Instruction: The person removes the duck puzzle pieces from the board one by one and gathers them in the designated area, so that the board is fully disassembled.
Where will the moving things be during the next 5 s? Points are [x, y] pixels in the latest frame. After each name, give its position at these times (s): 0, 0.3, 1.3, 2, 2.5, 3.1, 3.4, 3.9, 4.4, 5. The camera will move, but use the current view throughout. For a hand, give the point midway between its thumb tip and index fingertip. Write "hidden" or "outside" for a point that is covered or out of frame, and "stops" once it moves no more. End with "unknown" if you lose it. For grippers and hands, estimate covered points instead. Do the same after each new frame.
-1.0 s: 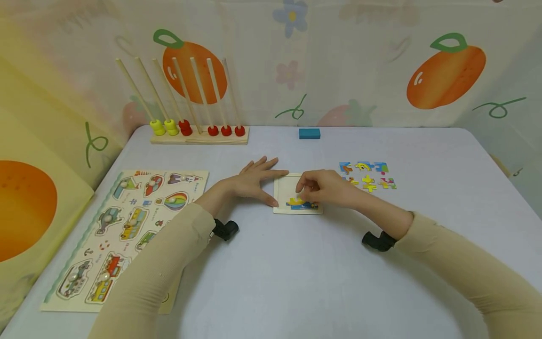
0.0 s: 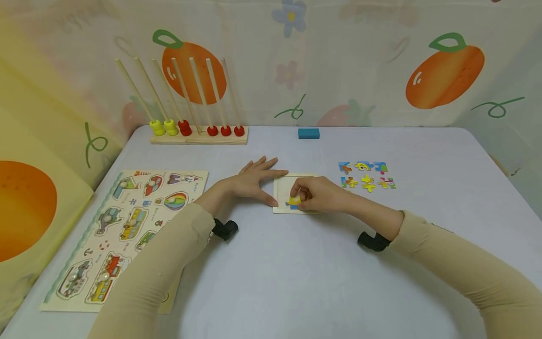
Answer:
yellow and blue duck puzzle edge piece: [294, 203] [294, 203] [295, 202] [297, 201] [312, 192] [337, 189] [349, 189] [365, 195] [372, 199] [371, 199]
right hand: [291, 202] [291, 202] [291, 201] [294, 198] [310, 188] [334, 186] [347, 186] [362, 191] [367, 194] [365, 195]

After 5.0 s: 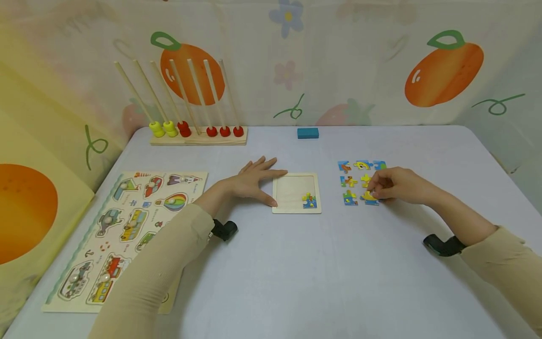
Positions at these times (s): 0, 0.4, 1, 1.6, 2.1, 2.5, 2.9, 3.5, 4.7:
right hand: [365, 194] [366, 193] [365, 185] [347, 185] [329, 186] [315, 190] [304, 196] stops

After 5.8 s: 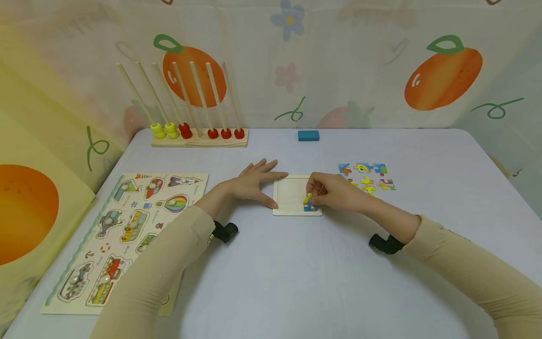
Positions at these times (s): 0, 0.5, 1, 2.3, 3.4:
blue and yellow duck puzzle corner piece: [310, 203] [315, 199] [343, 186] [391, 198] [392, 201]
right hand: [305, 198] [312, 191] [339, 181] [385, 192] [384, 194]

